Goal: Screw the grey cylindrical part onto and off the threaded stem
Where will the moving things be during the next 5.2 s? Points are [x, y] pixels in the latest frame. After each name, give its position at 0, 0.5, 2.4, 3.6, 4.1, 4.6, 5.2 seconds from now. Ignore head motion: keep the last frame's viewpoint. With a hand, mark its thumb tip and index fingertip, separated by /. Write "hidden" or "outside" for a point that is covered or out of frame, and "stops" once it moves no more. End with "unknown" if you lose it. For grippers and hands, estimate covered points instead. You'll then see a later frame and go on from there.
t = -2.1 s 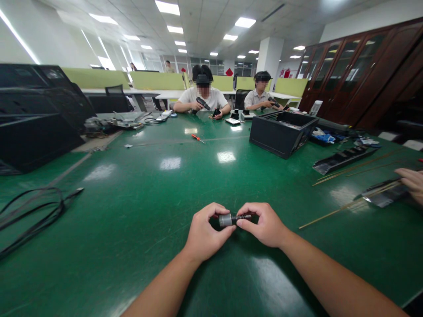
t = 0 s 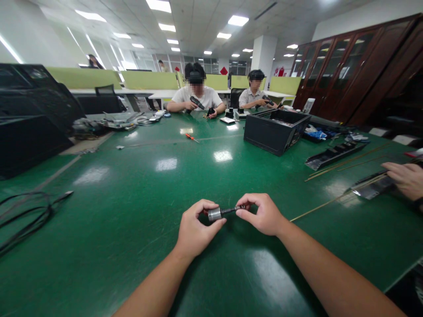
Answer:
left hand: [223, 218]/[218, 210] [224, 218]/[218, 210] [166, 296]/[167, 258] unknown
right hand: [238, 213]/[237, 212] [239, 212]/[238, 211] [230, 252]/[223, 244] [227, 229]/[222, 229] [226, 232]/[220, 230] [232, 235]/[220, 218] [235, 236]/[226, 221]

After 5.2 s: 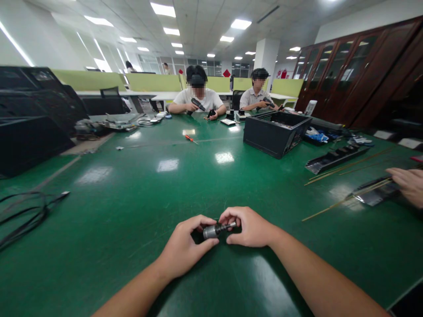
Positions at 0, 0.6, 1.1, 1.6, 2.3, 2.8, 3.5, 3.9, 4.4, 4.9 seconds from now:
right hand: [229, 243]/[220, 226] [224, 240]/[220, 229] [222, 238]/[220, 233] [223, 237]/[220, 234] [223, 236]/[221, 234] [224, 236]/[222, 234] [224, 236]/[223, 234] stops

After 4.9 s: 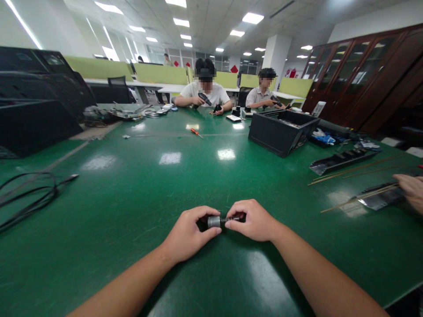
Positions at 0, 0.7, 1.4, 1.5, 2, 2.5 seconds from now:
right hand: [227, 225]/[228, 224] [228, 223]/[228, 222] [230, 219]/[230, 219] [230, 218]/[231, 219] [231, 218]/[232, 219] [233, 217]/[234, 217]

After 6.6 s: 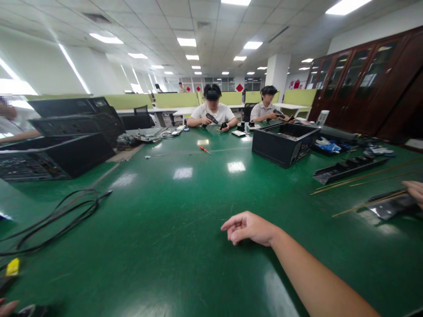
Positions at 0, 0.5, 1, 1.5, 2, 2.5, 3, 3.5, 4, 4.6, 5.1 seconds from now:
grey cylindrical part with dark threaded stem: hidden hidden [157, 231] [215, 220] [217, 226] [217, 229] [217, 227] [219, 226] stops
right hand: [230, 240]/[222, 231] [230, 239]/[222, 229] [232, 236]/[222, 221] [226, 238]/[224, 209] [226, 236]/[221, 220] [225, 235]/[219, 231] [223, 233]/[219, 229] [224, 230]/[221, 228] [228, 230]/[224, 226] stops

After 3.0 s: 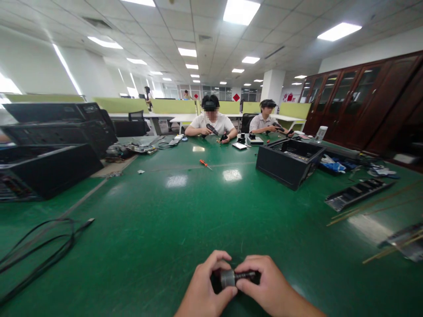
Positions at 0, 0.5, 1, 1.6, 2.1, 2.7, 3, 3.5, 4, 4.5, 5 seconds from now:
left hand: [234, 290]/[233, 265] [234, 288]/[234, 274] [239, 284]/[237, 273] [239, 284]/[237, 272] [239, 284]/[236, 272] [239, 285]/[236, 272] [239, 284]/[236, 272] [240, 285]/[236, 273] [239, 283]/[234, 271] [236, 280]/[232, 268] [235, 279]/[230, 266]
right hand: [239, 286]/[234, 280] [241, 282]/[237, 279] [245, 281]/[240, 276] [243, 280]/[239, 275] [244, 279]/[240, 276] [244, 280]/[242, 277] [245, 279]/[242, 276] [246, 280]/[243, 276] [246, 278]/[244, 275] [247, 276]/[245, 273] [248, 274]/[246, 272]

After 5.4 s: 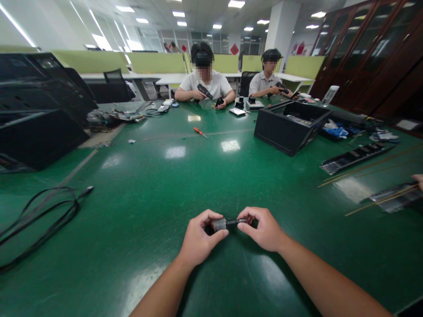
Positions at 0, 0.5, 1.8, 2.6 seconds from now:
right hand: [240, 226]/[238, 224] [241, 224]/[239, 223] [244, 223]/[243, 221] [247, 218]/[246, 217]

